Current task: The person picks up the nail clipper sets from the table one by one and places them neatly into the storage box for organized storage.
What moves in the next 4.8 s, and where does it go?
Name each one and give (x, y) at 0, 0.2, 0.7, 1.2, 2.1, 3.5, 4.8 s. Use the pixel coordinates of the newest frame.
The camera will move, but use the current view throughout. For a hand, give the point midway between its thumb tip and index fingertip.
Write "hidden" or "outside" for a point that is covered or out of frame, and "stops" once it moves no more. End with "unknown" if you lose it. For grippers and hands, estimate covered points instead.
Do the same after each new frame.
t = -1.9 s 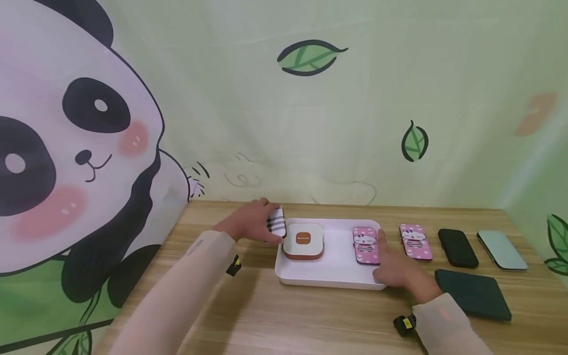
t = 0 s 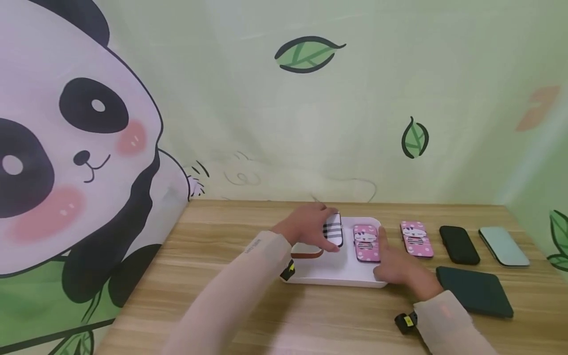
plaid nail clipper case: (332, 230) (333, 234) (336, 236) (338, 241) (339, 245) stops
left hand: (331, 226) (333, 229) (335, 233) (337, 236) (341, 241) (338, 244) (338, 236)

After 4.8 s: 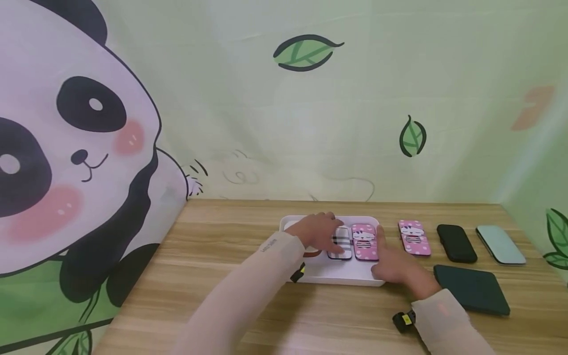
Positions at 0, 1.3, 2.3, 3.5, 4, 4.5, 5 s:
left hand: (336, 235) (317, 209) (305, 204) (293, 211) (290, 212) (292, 214) (292, 217)
right hand: (365, 240) (364, 241) (365, 241) (365, 240) (363, 238) (366, 233) (356, 207)

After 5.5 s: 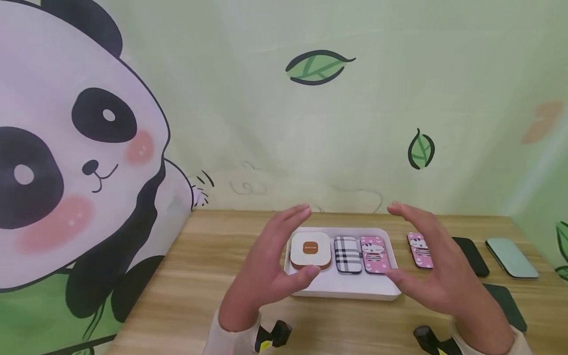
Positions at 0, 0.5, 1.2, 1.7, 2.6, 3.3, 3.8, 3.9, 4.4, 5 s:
left hand: (308, 234) (310, 237) (311, 236) (305, 224) (295, 221) (289, 235) (291, 245) (291, 246) (289, 247) (286, 247)
right hand: (381, 234) (381, 242) (381, 242) (383, 239) (379, 240) (375, 237) (372, 239) (372, 240) (373, 238) (366, 239)

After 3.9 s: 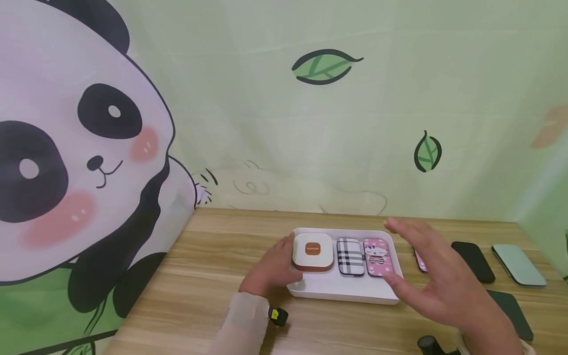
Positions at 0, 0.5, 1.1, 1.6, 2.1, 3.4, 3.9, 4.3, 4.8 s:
right hand: (377, 243) (377, 241) (371, 241) (370, 241) (379, 233) (395, 241) (398, 246) stops

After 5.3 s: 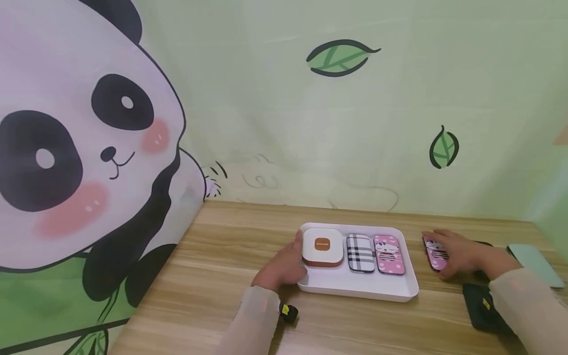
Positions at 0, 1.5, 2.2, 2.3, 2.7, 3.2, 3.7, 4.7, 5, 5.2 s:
pink cartoon nail clipper case: (438, 252) (422, 247) (393, 250) stops
right hand: (414, 249) (395, 243) (372, 244) (370, 245) stops

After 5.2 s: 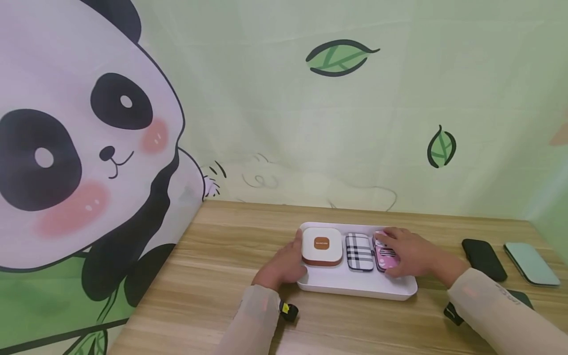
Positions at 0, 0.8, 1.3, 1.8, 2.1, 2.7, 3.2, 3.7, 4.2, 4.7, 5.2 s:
black nail clipper case: (484, 259) (484, 259) (484, 259) (484, 259) (484, 259) (481, 259) (479, 259) (477, 259) (455, 250) (428, 240) (394, 242)
right hand: (368, 248) (384, 242) (408, 240) (439, 249) (450, 250) (457, 253) (454, 253) (451, 254) (428, 244) (404, 236) (375, 238)

